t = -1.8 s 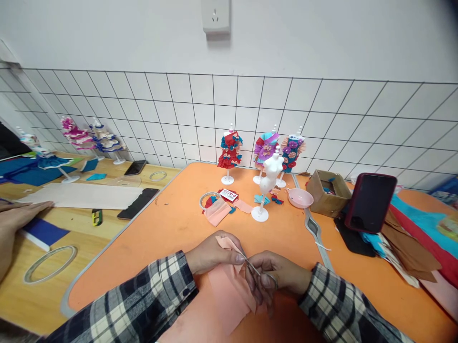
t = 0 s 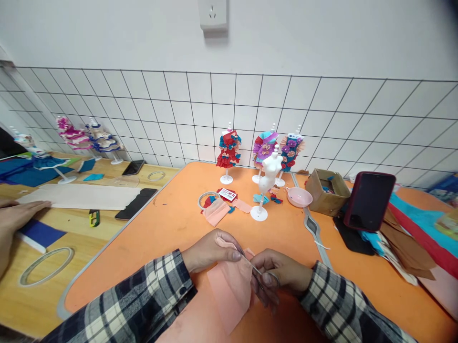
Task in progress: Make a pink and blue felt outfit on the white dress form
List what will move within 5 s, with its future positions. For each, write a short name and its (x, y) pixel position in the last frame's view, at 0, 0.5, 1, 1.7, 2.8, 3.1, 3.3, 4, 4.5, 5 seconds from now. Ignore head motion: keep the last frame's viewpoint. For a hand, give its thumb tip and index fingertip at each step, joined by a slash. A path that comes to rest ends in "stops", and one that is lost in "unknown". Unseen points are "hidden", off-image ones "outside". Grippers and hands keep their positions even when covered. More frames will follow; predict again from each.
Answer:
right hand: (264, 282)/(257, 293) (264, 285)/(253, 293) (260, 283)/(255, 285) (266, 277)/(254, 284) (269, 282)/(257, 294) (266, 283)/(268, 287) (265, 282)/(265, 288) (264, 279)/(262, 286) (268, 276)/(260, 289) (266, 278)/(255, 290)

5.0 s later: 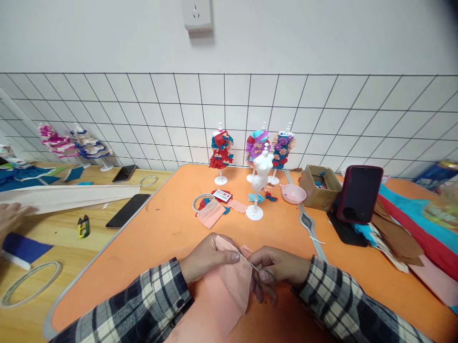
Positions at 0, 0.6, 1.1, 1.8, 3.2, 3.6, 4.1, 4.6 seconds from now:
large peach felt piece: (223, 296) (224, 292) (226, 288) (228, 289) (233, 287) (231, 295) (230, 301) (231, 304)
left hand: (241, 259)/(240, 265) (237, 249)/(241, 247) (239, 256)/(238, 262) (236, 254)/(245, 243) (240, 256)/(241, 260) (243, 261)/(244, 267) (244, 266)/(245, 270) (245, 271)/(246, 274)
right hand: (261, 279)/(252, 291) (255, 283)/(254, 284) (258, 282)/(253, 287) (259, 280)/(256, 284) (259, 281)/(250, 285) (258, 281)/(252, 289) (256, 283)/(251, 291) (255, 296)/(252, 297)

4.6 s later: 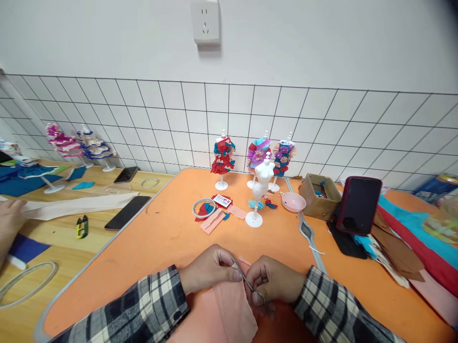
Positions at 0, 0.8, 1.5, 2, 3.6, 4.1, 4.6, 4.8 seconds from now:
large peach felt piece: (229, 313) (227, 313) (225, 301) (226, 303) (269, 266) (272, 251) stops
small metal scissors: (250, 287) (249, 287) (249, 278) (248, 279) (285, 254) (287, 249) stops
short peach felt strip: hidden hidden hidden hidden hidden (211, 245) (204, 238) (205, 226)
right hand: (253, 306)/(250, 307) (254, 301)/(248, 309) (256, 288)/(247, 304) (252, 295)/(249, 301) (292, 263)/(287, 251) (222, 252)/(224, 250) (218, 249)/(214, 242) (213, 240)/(210, 233)

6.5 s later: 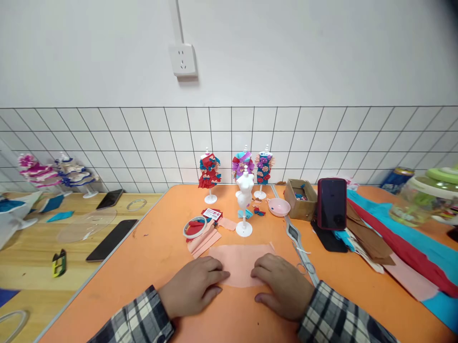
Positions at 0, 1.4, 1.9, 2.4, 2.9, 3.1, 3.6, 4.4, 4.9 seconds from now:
large peach felt piece: (242, 264) (242, 257) (239, 255) (240, 255) (239, 255) (239, 255) (234, 258) (235, 256) (233, 259)
left hand: (216, 290)/(230, 281) (237, 302)/(253, 272) (261, 321)/(257, 269) unknown
right hand: (261, 291)/(257, 277) (268, 262)/(273, 270) (266, 266)/(265, 257) (273, 281)/(264, 261) (271, 286)/(256, 261) (261, 297)/(250, 265) (260, 283)/(249, 266) (258, 268)/(256, 272) (256, 271)/(262, 276)

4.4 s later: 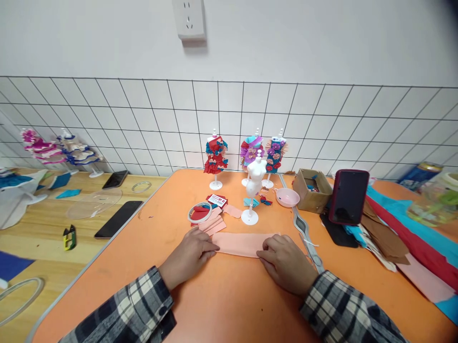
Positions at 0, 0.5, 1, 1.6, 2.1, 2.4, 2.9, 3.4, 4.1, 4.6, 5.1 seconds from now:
large peach felt piece: (242, 245) (241, 248) (243, 250) (244, 249) (249, 250) stops
left hand: (215, 251)/(220, 252) (214, 251)/(215, 253) (222, 260)/(233, 245) (263, 313)/(260, 260) (264, 312)/(261, 262) unknown
right hand: (263, 257)/(260, 260) (261, 260)/(266, 265) (260, 256)/(266, 261) (265, 253)/(264, 254) (275, 253)/(280, 260) (276, 254)/(285, 261) (271, 281)/(262, 257) (291, 272)/(281, 255) (287, 256)/(293, 263) (291, 256)/(291, 252) (294, 277)/(281, 258)

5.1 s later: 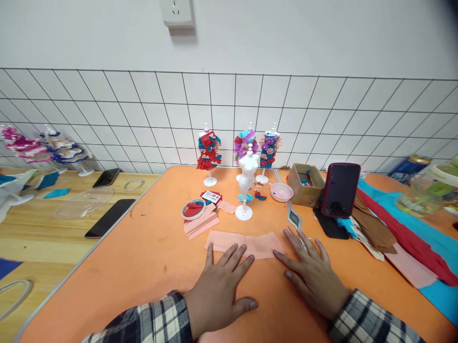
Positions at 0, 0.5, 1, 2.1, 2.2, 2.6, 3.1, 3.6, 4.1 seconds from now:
large peach felt piece: (245, 245) (243, 244) (241, 248) (238, 249) (231, 249) (223, 239) (270, 220) (265, 206) (266, 204)
bare white dress form: (247, 180) (247, 180) (247, 180) (247, 180) (247, 180) (247, 180) (244, 182) (255, 200) (254, 198)
left hand: (258, 307)/(256, 259) (257, 308)/(256, 258) (228, 289)/(229, 249) (209, 253)/(215, 260) (208, 253)/(213, 261) (214, 236)/(219, 238) (250, 161)/(259, 165) (279, 193)/(274, 187) (262, 186)/(266, 173)
right hand: (286, 270)/(274, 252) (267, 283)/(255, 251) (262, 282)/(251, 252) (229, 258)/(226, 253) (226, 251)/(225, 253) (226, 234)/(223, 239) (270, 207)/(263, 209) (276, 195)/(284, 193) (283, 194)/(292, 201)

